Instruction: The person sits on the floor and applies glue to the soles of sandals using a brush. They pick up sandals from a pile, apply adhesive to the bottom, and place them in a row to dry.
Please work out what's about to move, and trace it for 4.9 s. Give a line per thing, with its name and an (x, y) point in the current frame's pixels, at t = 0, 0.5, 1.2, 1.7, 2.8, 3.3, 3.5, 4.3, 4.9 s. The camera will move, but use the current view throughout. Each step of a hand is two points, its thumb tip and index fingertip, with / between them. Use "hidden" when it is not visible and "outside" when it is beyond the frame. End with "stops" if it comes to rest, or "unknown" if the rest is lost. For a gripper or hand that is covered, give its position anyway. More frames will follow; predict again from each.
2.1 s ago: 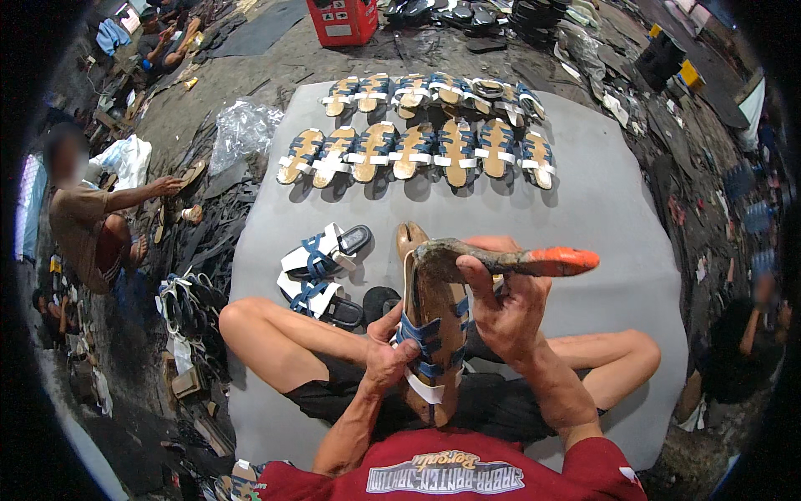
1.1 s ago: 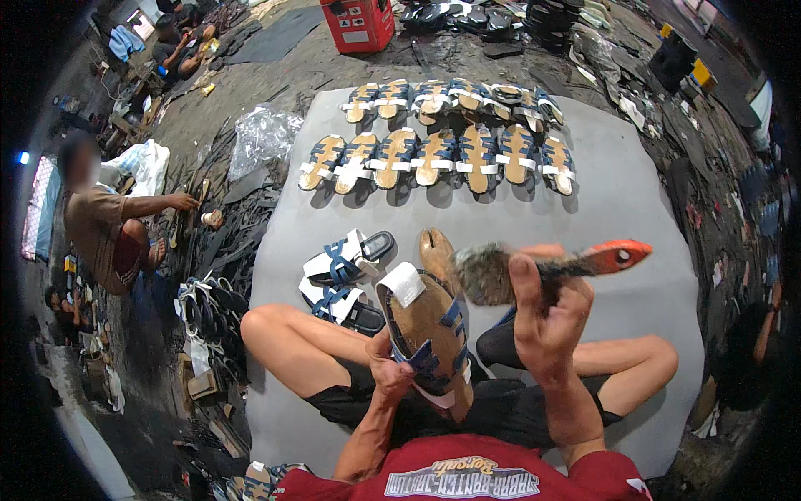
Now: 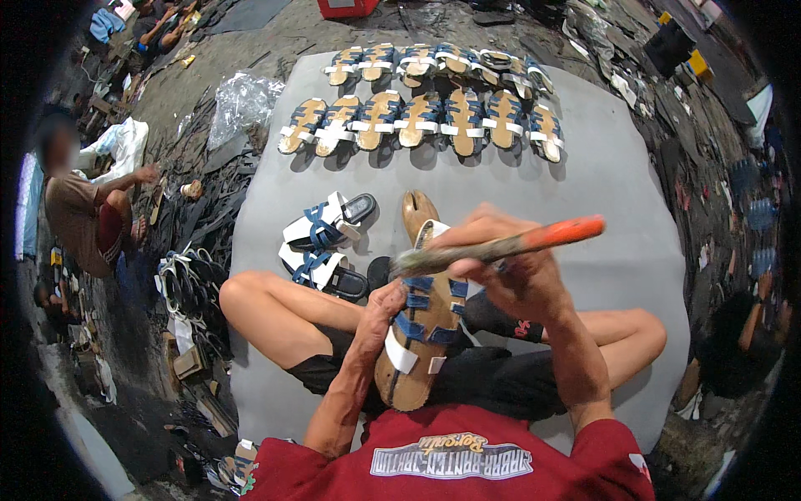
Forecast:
orange-handled glue brush: (498, 248) (486, 233) (500, 232) (517, 241) (485, 232) (518, 196) (493, 213) (459, 267) (491, 246)
blue and white strapped sandal: (421, 321) (393, 316) (380, 281) (380, 272) (405, 279) (393, 290) (387, 288) (387, 269) (379, 276)
left hand: (399, 290)/(421, 279) (351, 292)/(401, 282) (343, 269)/(375, 256) (345, 267)/(389, 257) (368, 264)/(405, 254) (351, 274)/(393, 265) (353, 272)/(397, 264) (335, 261)/(372, 247) (347, 265)/(377, 248)
right hand: (436, 284)/(431, 261) (462, 256)/(455, 243) (495, 237)/(496, 229) (518, 228)/(510, 241) (461, 247)/(454, 233) (479, 218)/(468, 199) (472, 231)/(461, 218) (432, 282)/(427, 259) (449, 270)/(443, 251)

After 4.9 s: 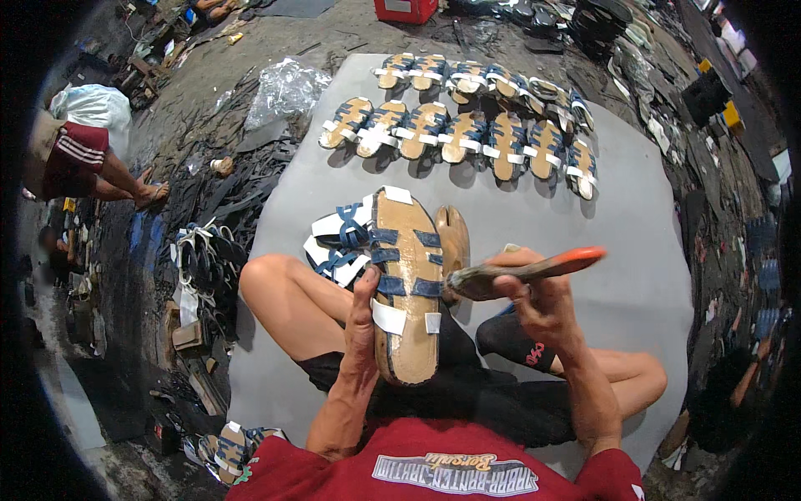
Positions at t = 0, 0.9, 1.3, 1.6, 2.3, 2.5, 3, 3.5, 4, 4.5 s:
orange-handled glue brush: (523, 272) (497, 289) (482, 230) (513, 220) (485, 285) (535, 268) (542, 270) (613, 222) (546, 264) (548, 276)
blue and white strapped sandal: (407, 286) (407, 254) (405, 262) (385, 251) (391, 267) (374, 268) (376, 275) (182, 219) hidden (305, 130)
wooden shoe last: hidden hidden hidden (392, 335) (395, 337) (381, 337) (387, 330) (231, 275) hidden (324, 173)
left hand: (378, 270)/(408, 257) (354, 240)/(395, 224) (362, 246)/(400, 229) (346, 239)/(368, 221) (357, 256)/(381, 235) (336, 255)/(373, 234) (332, 251)/(368, 226) (168, 214)/(193, 165) unknown
right hand: (480, 289)/(476, 270) (466, 299)/(462, 264) (464, 251)/(452, 243) (484, 237)/(466, 234) (451, 303)/(442, 283) (502, 283)/(484, 271) (514, 277)/(493, 257) (615, 213)/(604, 216) (547, 250)/(545, 257) (437, 239)/(449, 206)

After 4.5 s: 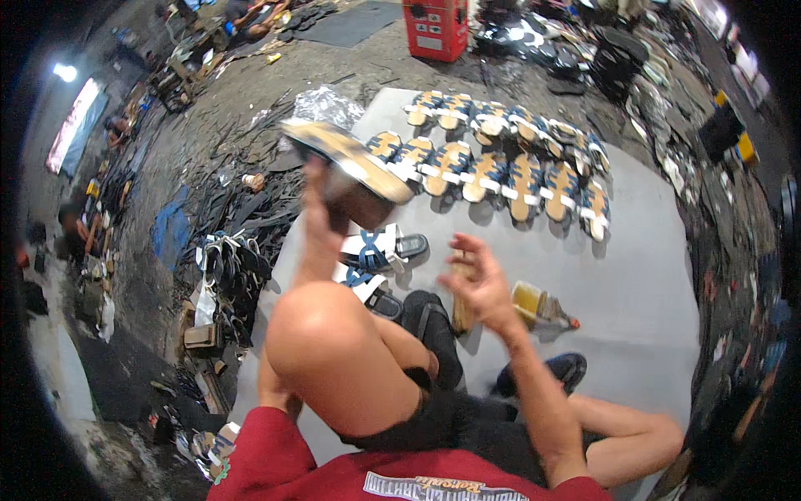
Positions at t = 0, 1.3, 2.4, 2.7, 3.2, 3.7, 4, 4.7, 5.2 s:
blue and white strapped sandal: (383, 248) (383, 248) (383, 248) (378, 223) (393, 322) (383, 280) (401, 237) (347, 279) (414, 303)
wooden shoe last: (359, 200) (450, 295) (548, 325) (524, 322) (523, 324) (532, 301) (449, 320) (387, 314) (414, 327)
left hand: (314, 161)/(339, 151) (335, 149)/(336, 153) (364, 277)/(361, 222) (347, 237)/(350, 208) (369, 274)/(381, 265) (327, 275)/(404, 261) (357, 239)/(417, 221) (352, 297)/(371, 283) (354, 306)/(370, 258)
right hand: (456, 272)/(470, 242) (471, 308)/(487, 300) (590, 337)/(537, 306) (517, 359)/(522, 325) (535, 345)/(539, 319) (540, 337)/(550, 301) (453, 348)/(476, 299) (385, 287)/(384, 264) (462, 300)/(446, 295)

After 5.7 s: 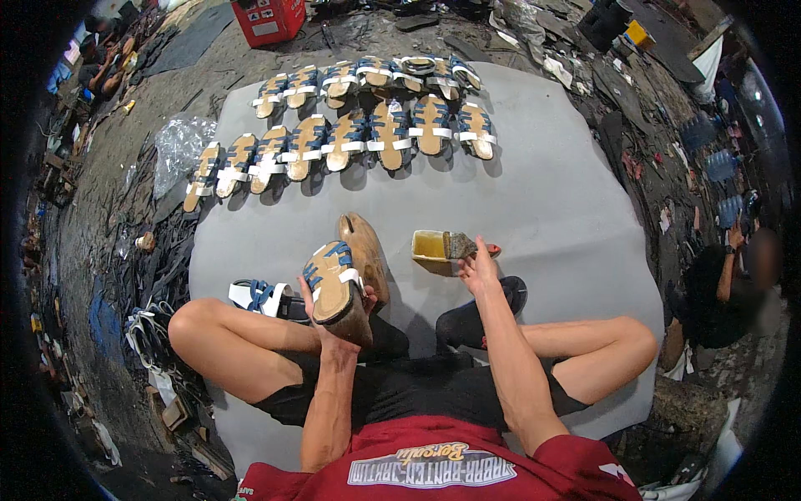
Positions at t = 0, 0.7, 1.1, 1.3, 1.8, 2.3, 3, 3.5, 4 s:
orange-handled glue brush: (472, 248) (444, 235) (472, 226) (460, 234) (481, 239) (472, 259) (421, 183) (412, 276) (438, 264)
blue and white strapped sandal: (333, 282) (324, 286) (333, 288) (345, 295) (386, 309) (359, 313) (347, 333) (364, 338) (330, 328)
left hand: (300, 277)/(348, 265) (279, 284)/(317, 255) (291, 280)/(329, 259) (303, 283)/(346, 265) (387, 336)/(359, 272) (347, 351)/(346, 288) (336, 350)/(354, 301) (339, 333)/(363, 300) (296, 325)/(339, 312)
right hand: (478, 235)/(472, 249) (436, 246)/(440, 237) (456, 229)/(462, 231) (466, 220)/(452, 229) (417, 248)/(425, 231) (415, 265)/(417, 255) (372, 212)/(385, 208) (365, 316)/(347, 287) (419, 283)/(417, 267)

